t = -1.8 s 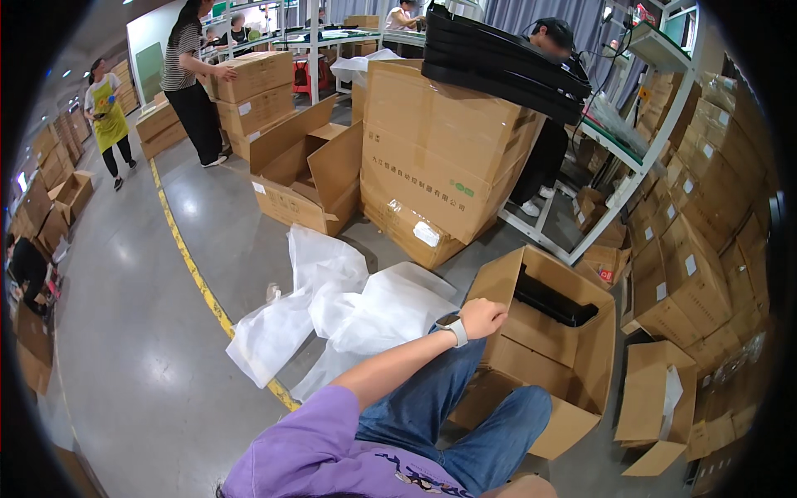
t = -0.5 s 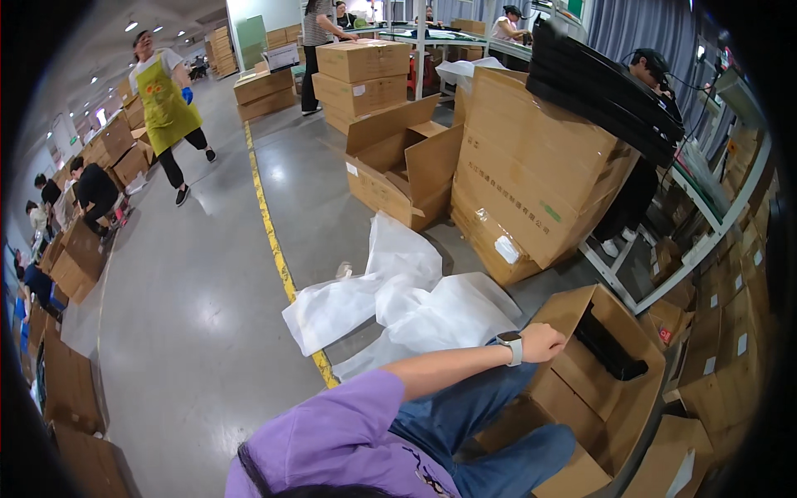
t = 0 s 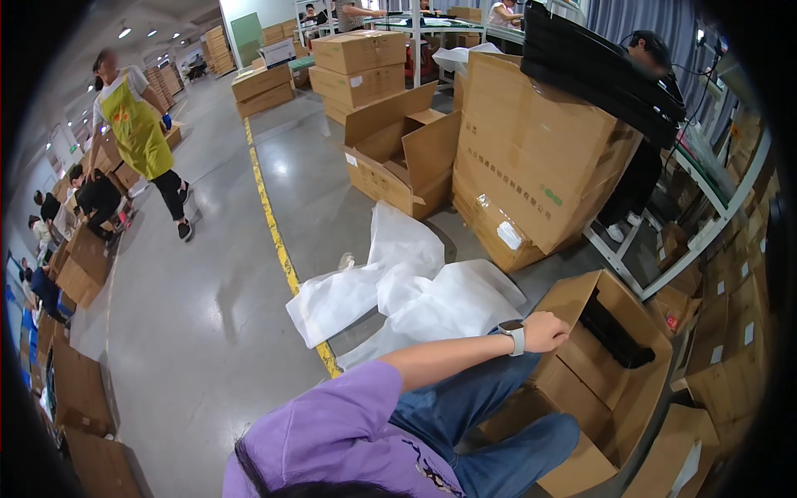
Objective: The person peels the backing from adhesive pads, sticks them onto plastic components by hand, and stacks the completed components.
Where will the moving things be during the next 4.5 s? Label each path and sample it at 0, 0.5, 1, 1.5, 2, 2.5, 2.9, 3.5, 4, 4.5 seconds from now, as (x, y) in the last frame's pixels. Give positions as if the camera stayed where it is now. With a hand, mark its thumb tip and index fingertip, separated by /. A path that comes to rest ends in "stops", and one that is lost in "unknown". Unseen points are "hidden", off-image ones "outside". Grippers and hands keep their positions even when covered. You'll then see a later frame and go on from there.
left hand: (566, 337)/(559, 337) (566, 334)/(559, 336) (561, 335)/(559, 335) (563, 337)/(558, 337) (563, 336)/(556, 335) (561, 335)/(556, 334) (562, 333)/(555, 333) (585, 427)/(576, 427) (580, 411)/(572, 414) (583, 395)/(579, 395)
right hand: outside outside outside outside outside outside outside (598, 404)/(598, 404) (607, 337)/(618, 324) (609, 344)/(609, 340)

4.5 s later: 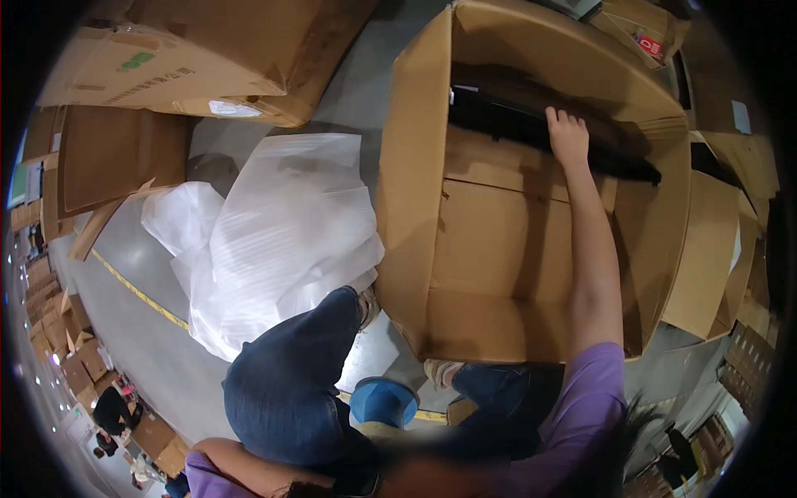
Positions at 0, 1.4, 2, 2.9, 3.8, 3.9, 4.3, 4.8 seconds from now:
black plastic panel: (545, 132) (445, 472) (427, 435) (411, 424) (403, 413) stops
small black adhesive pad: hidden hidden hidden (483, 386) outside outside outside outside
left hand: (484, 444)/(481, 437) outside outside outside outside outside outside outside
right hand: (559, 122)/(555, 113) (579, 480)/(573, 478) (492, 393)/(500, 389) (486, 387)/(483, 390) outside outside outside outside

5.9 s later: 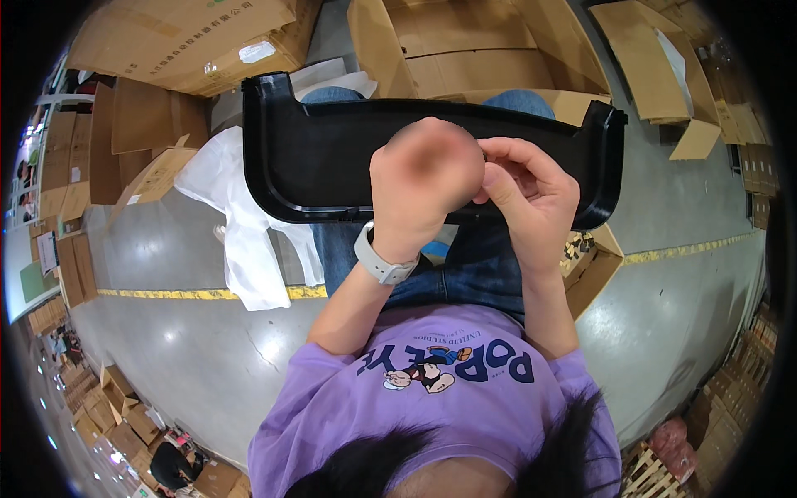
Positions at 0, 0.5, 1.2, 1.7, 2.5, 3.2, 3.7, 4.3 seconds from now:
black plastic panel: (431, 154) (431, 154) (431, 154) (431, 154) (431, 151) (466, 134) (484, 158) (409, 114)
small black adhesive pad: (505, 161) (512, 168) (488, 163) (488, 170) (481, 150) (524, 173) (548, 184) hidden
tan backing paper: hidden (361, 166) (368, 174) (371, 178) (337, 155) hidden hidden hidden
left hand: (469, 157)/(469, 155) (336, 174)/(343, 173) (342, 180)/(348, 180) (343, 181)/(354, 179) (320, 155)/(324, 162) (345, 256)/(359, 292) (457, 246)/(439, 220) (418, 80)/(389, 90)
right hand: (482, 167)/(482, 146) (524, 179)/(532, 173) (495, 176)/(501, 173) (492, 184)/(499, 181) (483, 197)/(487, 154) (544, 230)/(553, 224) (579, 247)/(589, 239) outside

